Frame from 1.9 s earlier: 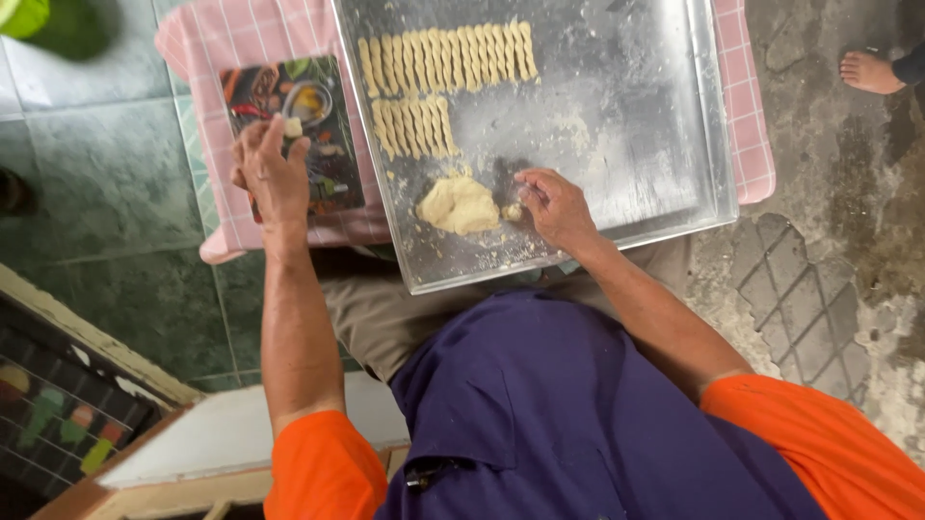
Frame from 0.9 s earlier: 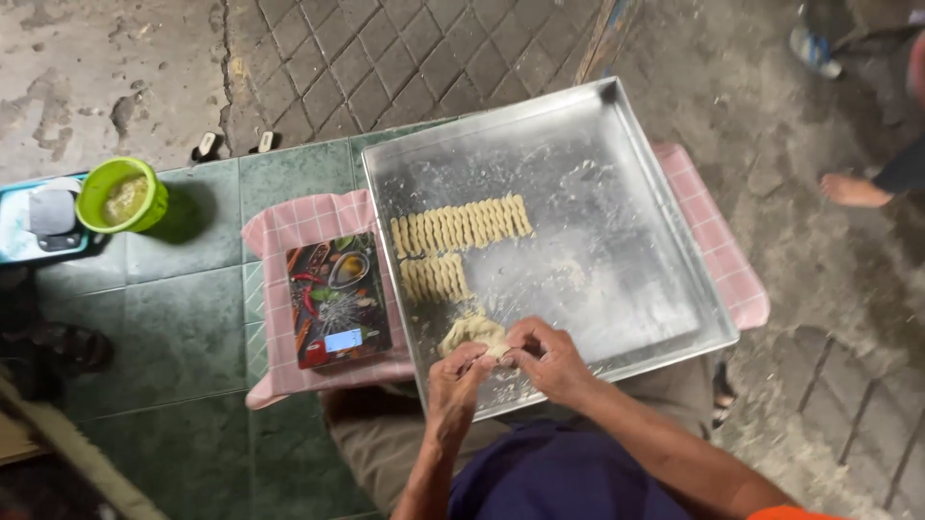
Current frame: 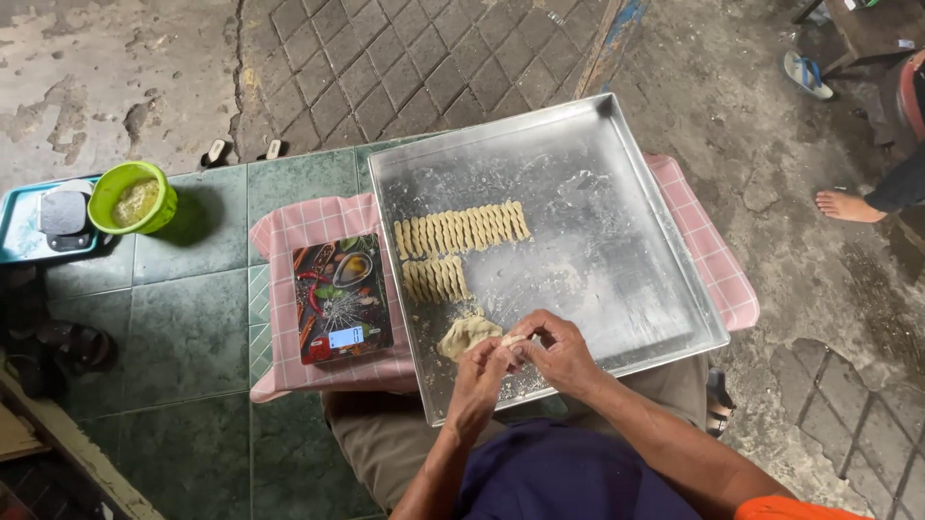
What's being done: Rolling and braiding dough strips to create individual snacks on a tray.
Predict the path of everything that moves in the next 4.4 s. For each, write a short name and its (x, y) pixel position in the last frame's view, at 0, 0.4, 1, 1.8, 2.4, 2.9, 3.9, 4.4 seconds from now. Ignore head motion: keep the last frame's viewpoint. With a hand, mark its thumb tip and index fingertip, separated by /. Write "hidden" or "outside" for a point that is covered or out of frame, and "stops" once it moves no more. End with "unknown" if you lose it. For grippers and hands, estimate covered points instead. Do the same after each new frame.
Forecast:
small piece of pale dough: (512, 342) (504, 339) (506, 344) (500, 332) (509, 329) (507, 344) (506, 325) (509, 332)
left hand: (501, 342)/(516, 364) (509, 340)/(507, 340) (497, 339)/(501, 338) (504, 334)/(501, 328) (505, 328)/(508, 329) (500, 330)/(499, 344) (503, 328)/(505, 326) (503, 329)/(508, 336)
right hand: (510, 342)/(511, 338) (507, 343)/(505, 335) (504, 347)/(506, 341) (503, 339)/(501, 328) (512, 328)/(516, 320) (502, 346)/(502, 335) (513, 319)/(514, 315) (511, 333)/(508, 320)

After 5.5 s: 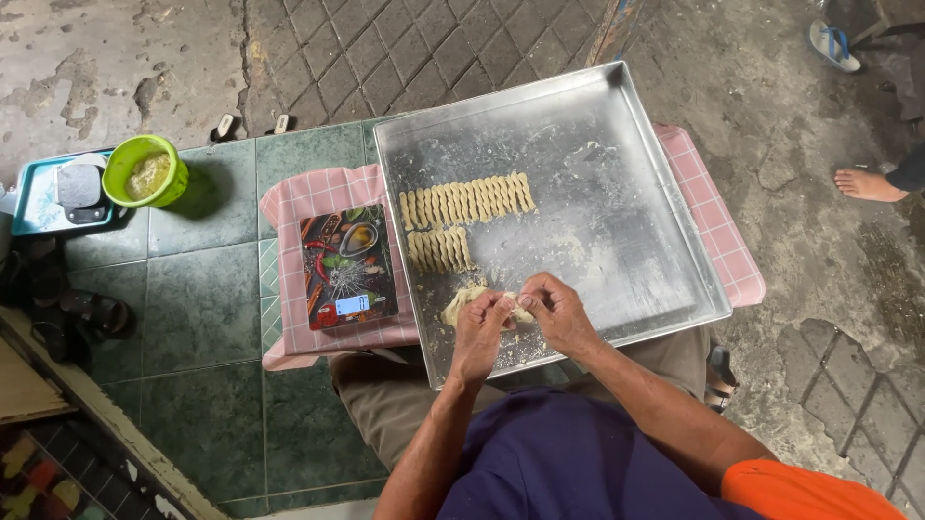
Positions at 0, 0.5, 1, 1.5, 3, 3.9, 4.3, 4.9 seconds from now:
left hand: (512, 296)/(519, 296) (506, 298)/(517, 315) (507, 295)/(515, 293) (503, 294)/(509, 296) (507, 296)/(514, 297) (520, 305)/(513, 298) (514, 296)/(513, 288) (512, 290)/(519, 305)
right hand: (521, 291)/(521, 291) (518, 305)/(518, 294) (516, 294)/(517, 289) (510, 307)/(508, 294) (512, 298)/(513, 299) (515, 303)/(511, 305) (516, 294)/(513, 288) (516, 295)/(519, 286)

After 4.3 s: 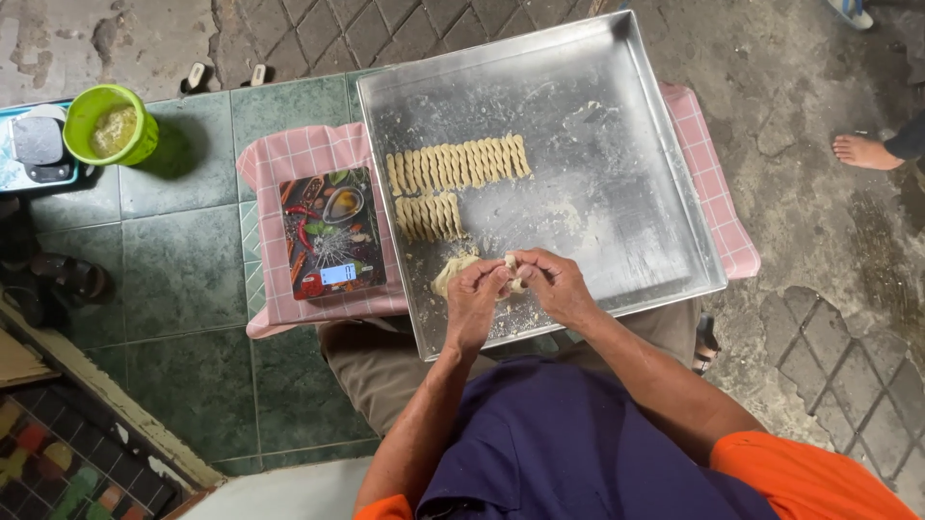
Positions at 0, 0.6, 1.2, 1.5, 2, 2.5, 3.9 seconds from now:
left hand: (510, 269)/(510, 261) (508, 263)/(515, 278) (525, 286)/(526, 283) (495, 287)/(515, 276) (504, 299)/(476, 260) (512, 297)/(488, 255) (510, 299)/(492, 260)
right hand: (512, 267)/(509, 261) (512, 268)/(516, 258) (544, 224)/(556, 195) (546, 161)/(565, 124) (518, 258)/(533, 218) (523, 172)/(535, 134) (505, 249)/(514, 199)

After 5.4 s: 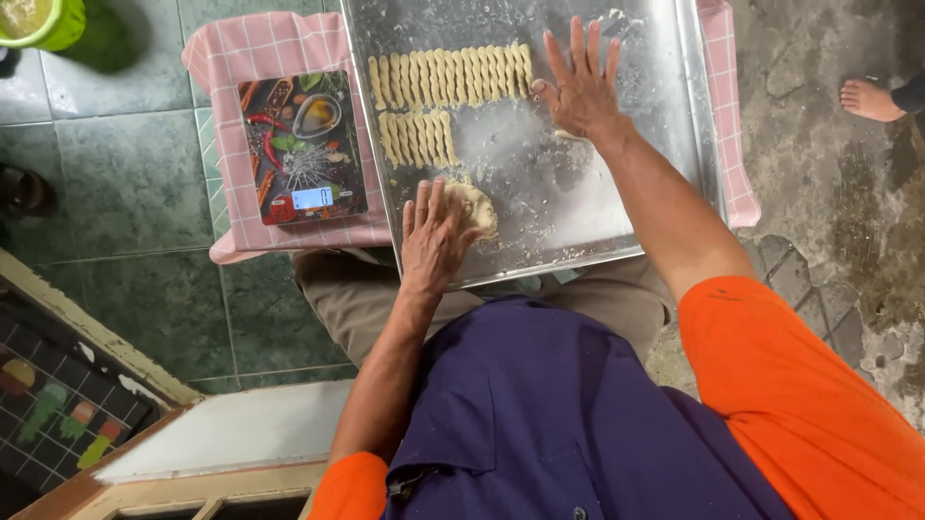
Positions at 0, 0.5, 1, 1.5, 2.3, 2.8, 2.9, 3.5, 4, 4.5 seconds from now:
small piece of pale dough: (568, 136) hidden hidden hidden hidden hidden hidden (541, 156) hidden hidden
left hand: (481, 232)/(456, 190) (480, 234)/(458, 193) (483, 236)/(457, 186) (459, 444)/(528, 442) (507, 249)/(488, 201) (500, 242)/(484, 203) stops
right hand: (531, 83)/(547, 33) (508, 189)/(518, 135) (527, 99)/(542, 46) (516, 162)/(529, 104) (510, 162)/(522, 108) (505, 173)/(506, 114) (504, 204)/(502, 147) (517, 116)/(534, 58) (518, 121)/(540, 63) (507, 194)/(518, 134)

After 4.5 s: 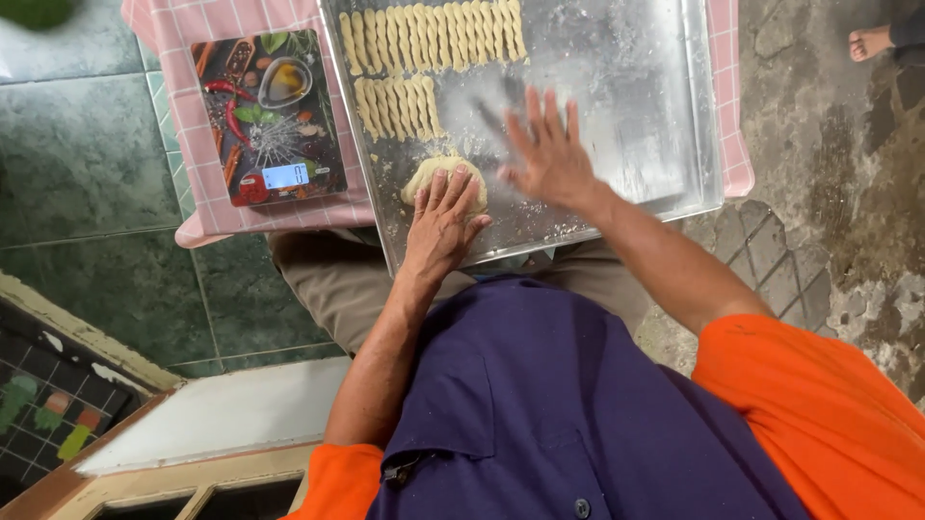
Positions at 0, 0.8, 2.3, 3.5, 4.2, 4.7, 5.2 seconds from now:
right hand: (498, 170)/(510, 105) (486, 160)/(489, 104) (506, 166)/(513, 103) unknown

